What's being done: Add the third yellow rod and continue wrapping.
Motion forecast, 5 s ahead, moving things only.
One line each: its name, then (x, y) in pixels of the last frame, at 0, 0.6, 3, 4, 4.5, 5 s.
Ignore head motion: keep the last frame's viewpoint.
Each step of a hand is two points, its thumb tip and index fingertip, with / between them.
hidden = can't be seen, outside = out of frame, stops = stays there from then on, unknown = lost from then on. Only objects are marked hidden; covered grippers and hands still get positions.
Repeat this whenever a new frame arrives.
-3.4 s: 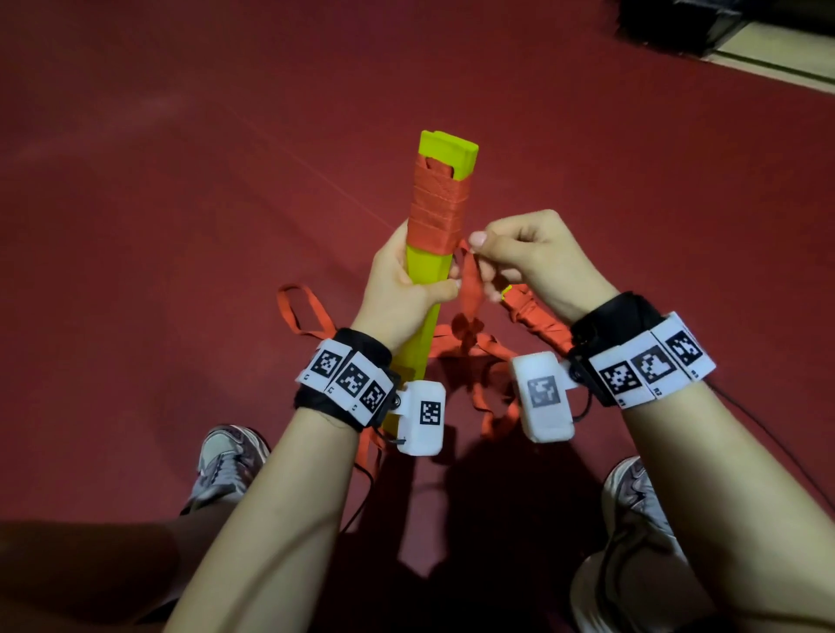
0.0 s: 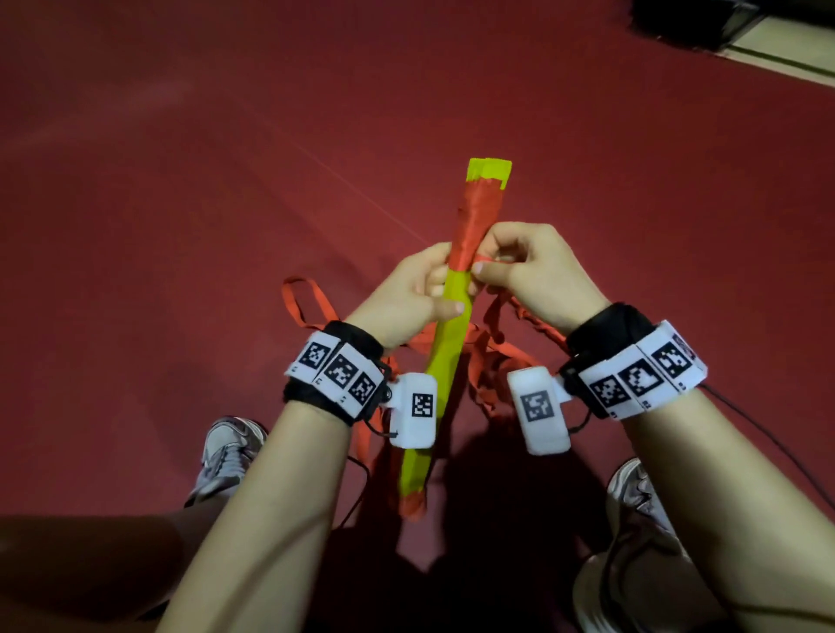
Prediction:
bundle of flat yellow rods, partly wrapped in orange: (453, 307) (443, 314) (390, 274) (427, 282) (398, 263) (433, 289)
long orange strap: (493, 320) (489, 320) (511, 303) (490, 321) (473, 307) (493, 322)
left hand: (467, 307)/(474, 269) (475, 321)/(475, 310) (409, 231)/(420, 246) (449, 245)/(459, 249) (416, 218)/(428, 224) (460, 259)/(461, 252)
right hand: (469, 269)/(477, 273) (467, 285)/(477, 288) (597, 219)/(595, 214) (482, 277)/(480, 287) (527, 322)/(519, 302) (462, 264)/(487, 289)

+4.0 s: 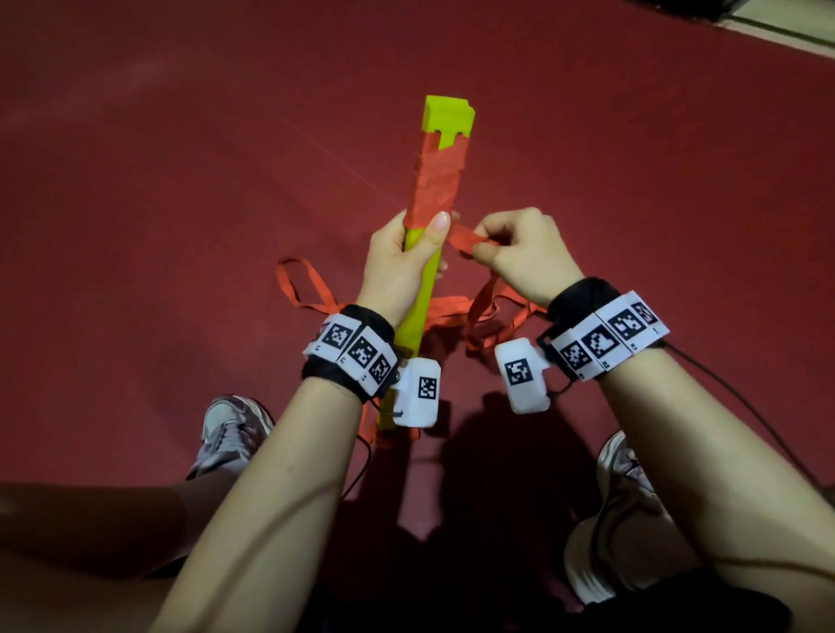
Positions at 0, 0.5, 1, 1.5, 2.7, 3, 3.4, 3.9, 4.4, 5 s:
bundle of flat yellow rods, partly wrapped in orange: (420, 255) (391, 235) (426, 260) (459, 250) (468, 258) (449, 262) (459, 265) (444, 268) (449, 269) (439, 273)
long orange strap: (483, 294) (466, 281) (485, 293) (482, 307) (497, 300) (478, 311) (485, 304) (478, 306) (488, 301) (487, 299)
left hand: (441, 216)/(451, 221) (408, 189)/(420, 194) (452, 230)/(453, 223) (466, 263)/(455, 233) (485, 277)/(479, 233) (469, 270)/(453, 254) (480, 309)/(441, 237) (464, 266)/(467, 270) (485, 295)/(459, 264) (469, 309)/(470, 305)
right hand: (475, 250)/(473, 259) (519, 295)/(512, 276) (455, 235)/(480, 260) (431, 228)/(485, 251) (484, 220)/(481, 233) (454, 236)/(464, 250) (457, 245)/(488, 254) (457, 245)/(468, 256) (450, 242)/(480, 255) (473, 242)/(476, 259)

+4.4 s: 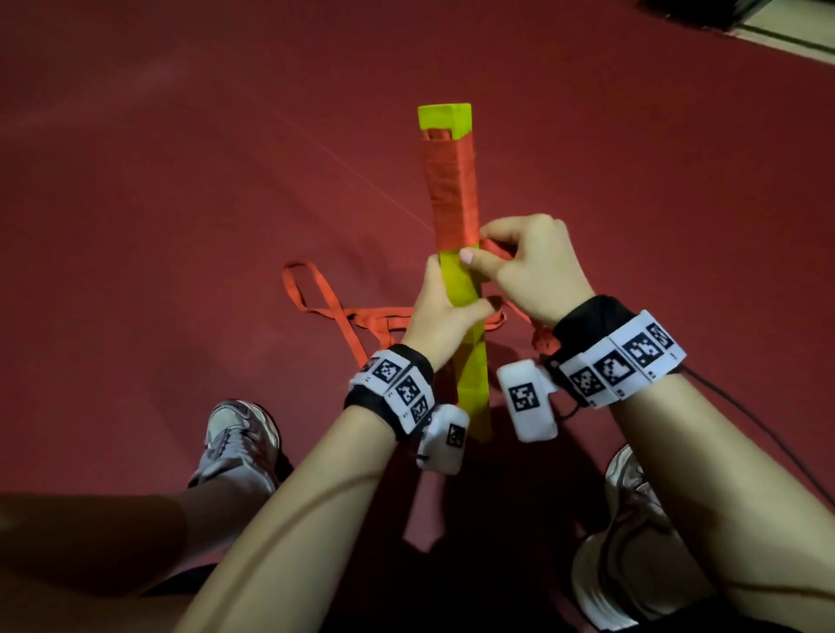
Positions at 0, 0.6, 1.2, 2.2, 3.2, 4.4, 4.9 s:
bundle of flat yellow rods, partly wrapped in orange: (459, 277) (448, 282) (495, 276) (445, 256) (473, 262) (447, 259) (468, 254)
long orange strap: (498, 311) (497, 308) (523, 312) (484, 314) (503, 313) (488, 319) (497, 316)
left hand: (495, 304)/(468, 271) (479, 318)/(480, 314) (521, 321)/(487, 270) (469, 276)/(461, 270) (482, 303)/(471, 260) (482, 285)/(466, 272) (460, 263)/(477, 251)
right hand: (461, 250)/(491, 264) (484, 251)/(488, 268) (468, 252)/(504, 260) (447, 258)/(479, 263) (485, 234)/(488, 238) (459, 252)/(480, 263) (485, 237)/(487, 243)

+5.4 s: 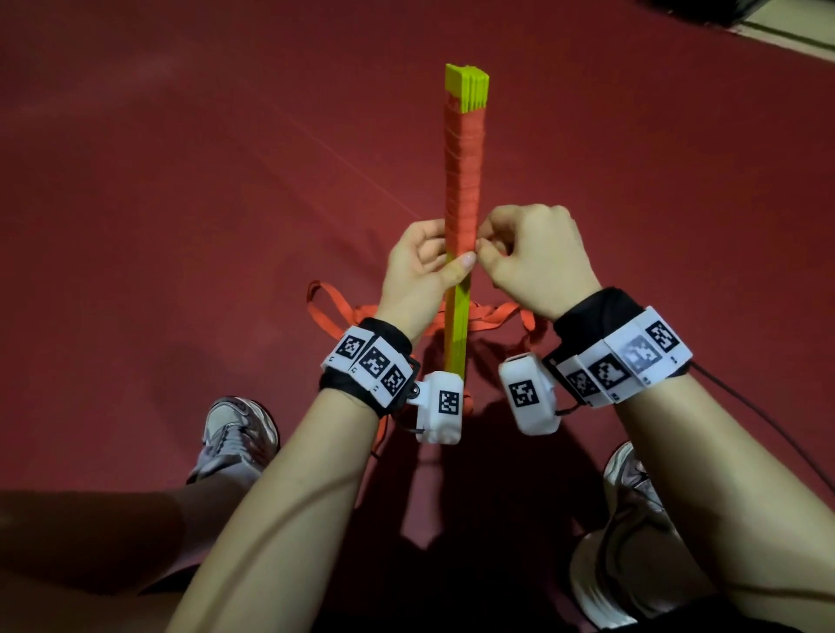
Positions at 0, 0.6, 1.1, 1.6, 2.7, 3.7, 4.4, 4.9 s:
bundle of flat yellow rods, partly wrapped in orange: (461, 255) (449, 266) (458, 259) (453, 260) (480, 258) (385, 227) (440, 248) (453, 260)
long orange strap: (496, 315) (493, 316) (495, 320) (492, 316) (507, 317) (546, 222) (488, 332) (503, 310)
left hand: (469, 262)/(450, 236) (483, 289)/(466, 254) (477, 284)/(458, 241) (475, 294)/(454, 249) (480, 274)/(465, 254) (416, 214)/(395, 205) (472, 256)/(461, 226) (483, 271)/(474, 250)
right hand: (480, 247)/(481, 251) (452, 257)/(472, 255) (466, 260)/(476, 261) (467, 255)/(468, 261) (495, 262)/(506, 275) (638, 195)/(645, 221) (504, 263)/(471, 230) (482, 271)/(505, 274)

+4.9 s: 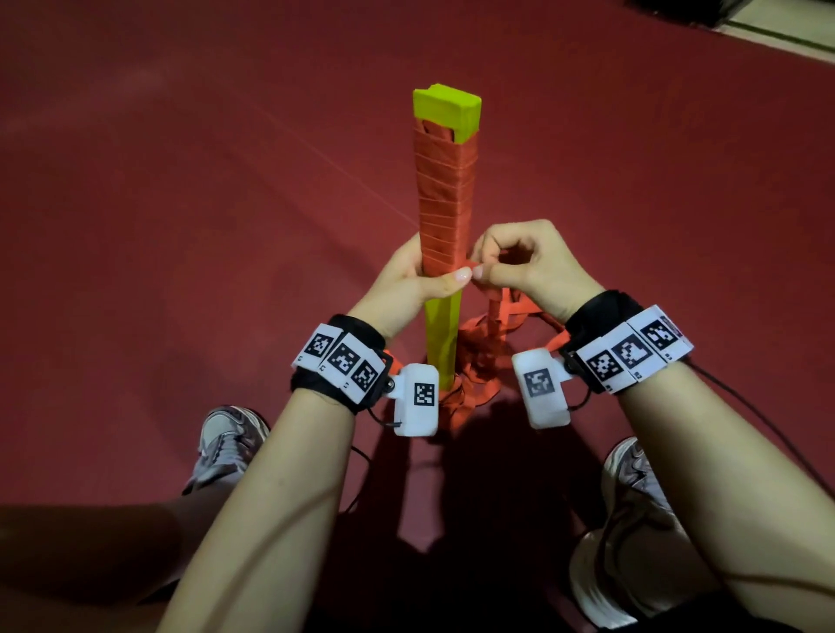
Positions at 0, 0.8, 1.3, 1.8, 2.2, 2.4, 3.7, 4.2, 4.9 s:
bundle of flat yellow rods, partly wrapped in orange: (444, 265) (417, 252) (439, 249) (470, 244) (482, 245) (470, 246) (425, 207) (370, 177) (407, 238)
long orange strap: (494, 313) (486, 330) (492, 325) (491, 344) (503, 328) (504, 328) (515, 290) (500, 244) (545, 260)
left hand: (474, 275)/(465, 254) (450, 251)/(447, 241) (455, 283)/(455, 271) (467, 303)/(457, 245) (482, 293)/(475, 264) (473, 300)/(458, 278) (458, 224)/(453, 228) (403, 176)/(401, 198) (433, 242)/(430, 252)
right hand: (473, 275)/(496, 278) (466, 258)/(521, 281) (477, 267)/(490, 278) (464, 267)/(483, 269) (477, 259)/(510, 275) (474, 260)/(516, 277) (503, 229)/(545, 253) (547, 272)/(566, 277) (651, 223)/(640, 198)

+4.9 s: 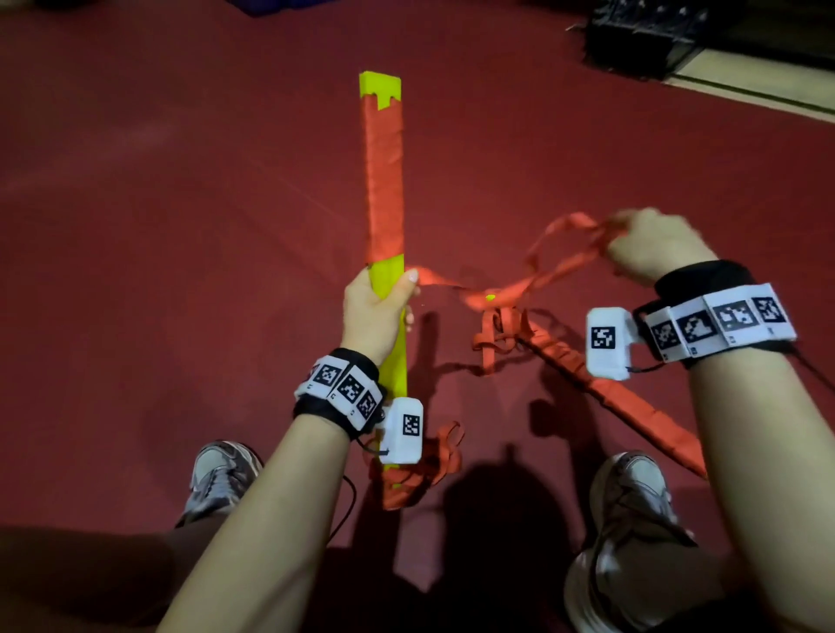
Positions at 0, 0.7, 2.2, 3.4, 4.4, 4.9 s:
bundle of flat yellow rods, partly wrapped in orange: (388, 271) (461, 291) (470, 283) (459, 281) (475, 287) (472, 289)
long orange strap: (515, 287) (508, 336) (506, 317) (502, 315) (506, 330) (500, 325)
left hand: (412, 275)/(409, 283) (492, 316)/(484, 311) (488, 323)/(491, 321) (486, 335)/(477, 340) (491, 324)/(478, 335) (477, 326)/(469, 333)
right hand: (603, 251)/(594, 230) (477, 295)/(499, 297) (475, 265)/(502, 277) (499, 275)/(504, 283) (480, 268)/(498, 287) (491, 277)/(497, 291)

